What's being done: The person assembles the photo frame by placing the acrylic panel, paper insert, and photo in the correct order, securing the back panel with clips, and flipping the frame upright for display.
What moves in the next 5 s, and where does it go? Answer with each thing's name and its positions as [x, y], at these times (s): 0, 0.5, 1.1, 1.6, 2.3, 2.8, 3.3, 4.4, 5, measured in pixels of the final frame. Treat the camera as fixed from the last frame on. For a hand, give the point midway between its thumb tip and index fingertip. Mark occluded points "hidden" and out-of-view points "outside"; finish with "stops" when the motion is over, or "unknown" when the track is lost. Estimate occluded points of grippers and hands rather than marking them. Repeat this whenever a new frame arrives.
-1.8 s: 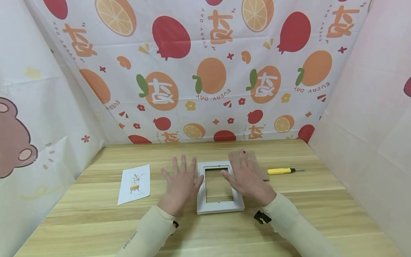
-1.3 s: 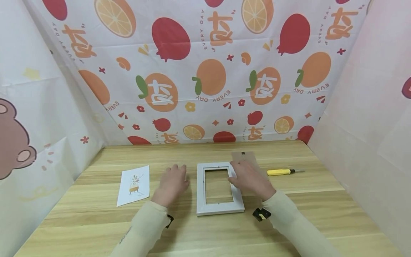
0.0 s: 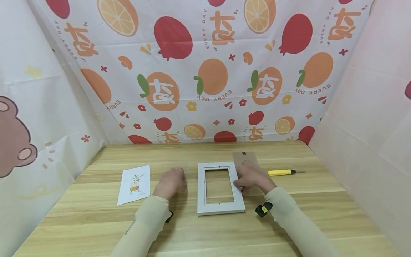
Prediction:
clear acrylic panel: [173, 181] [173, 181] [175, 179] [177, 180] [180, 179] [186, 178] [188, 177] [199, 177] [206, 179]
left hand: [170, 184] [172, 188] [172, 184] [170, 186] [168, 178] [169, 175] [169, 174] [178, 172] [184, 172]

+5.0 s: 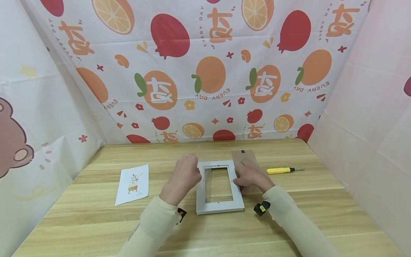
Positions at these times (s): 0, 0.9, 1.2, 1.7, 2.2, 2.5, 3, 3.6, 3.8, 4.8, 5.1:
clear acrylic panel: [204, 178] [211, 180] [212, 181] [213, 182] [215, 182] stops
left hand: [182, 172] [189, 175] [189, 176] [193, 181] [196, 184] [197, 186] [198, 185] [199, 186] stops

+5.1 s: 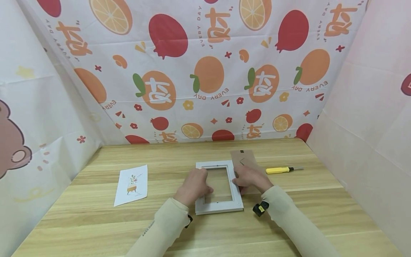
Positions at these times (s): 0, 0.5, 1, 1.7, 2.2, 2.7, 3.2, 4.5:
left hand: [199, 188] [198, 190] [198, 190] [199, 193] [198, 197] [198, 197] [198, 194] [139, 182]

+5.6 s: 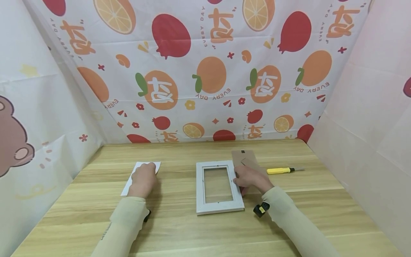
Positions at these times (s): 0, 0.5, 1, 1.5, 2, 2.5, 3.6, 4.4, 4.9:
white paper print with plant illustration: [141, 179] [139, 180] [141, 180] [144, 178] [142, 178] [150, 177] [159, 173] [169, 169] [175, 167]
left hand: [139, 176] [139, 176] [140, 178] [140, 176] [141, 179] [141, 176] [148, 173] [152, 169] [157, 171]

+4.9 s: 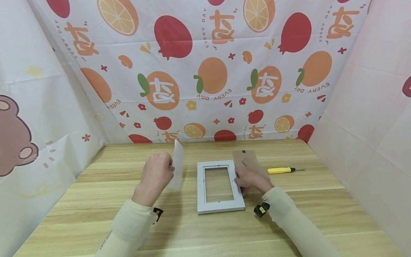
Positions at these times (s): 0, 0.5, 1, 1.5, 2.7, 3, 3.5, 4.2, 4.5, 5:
white paper print with plant illustration: [177, 166] [187, 170] [190, 170] [196, 171] [203, 176] [203, 177] [204, 179] [208, 179] stops
left hand: [159, 170] [168, 172] [173, 171] [179, 173] [184, 175] [182, 178] [183, 179] [186, 180] stops

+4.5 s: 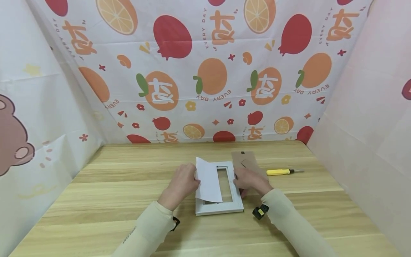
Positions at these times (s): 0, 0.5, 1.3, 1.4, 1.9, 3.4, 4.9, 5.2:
white paper print with plant illustration: [208, 181] [209, 183] [209, 184] [210, 184] [213, 186] [218, 185] stops
left hand: [185, 183] [185, 183] [185, 183] [185, 183] [186, 185] [194, 186] [197, 191] [198, 192]

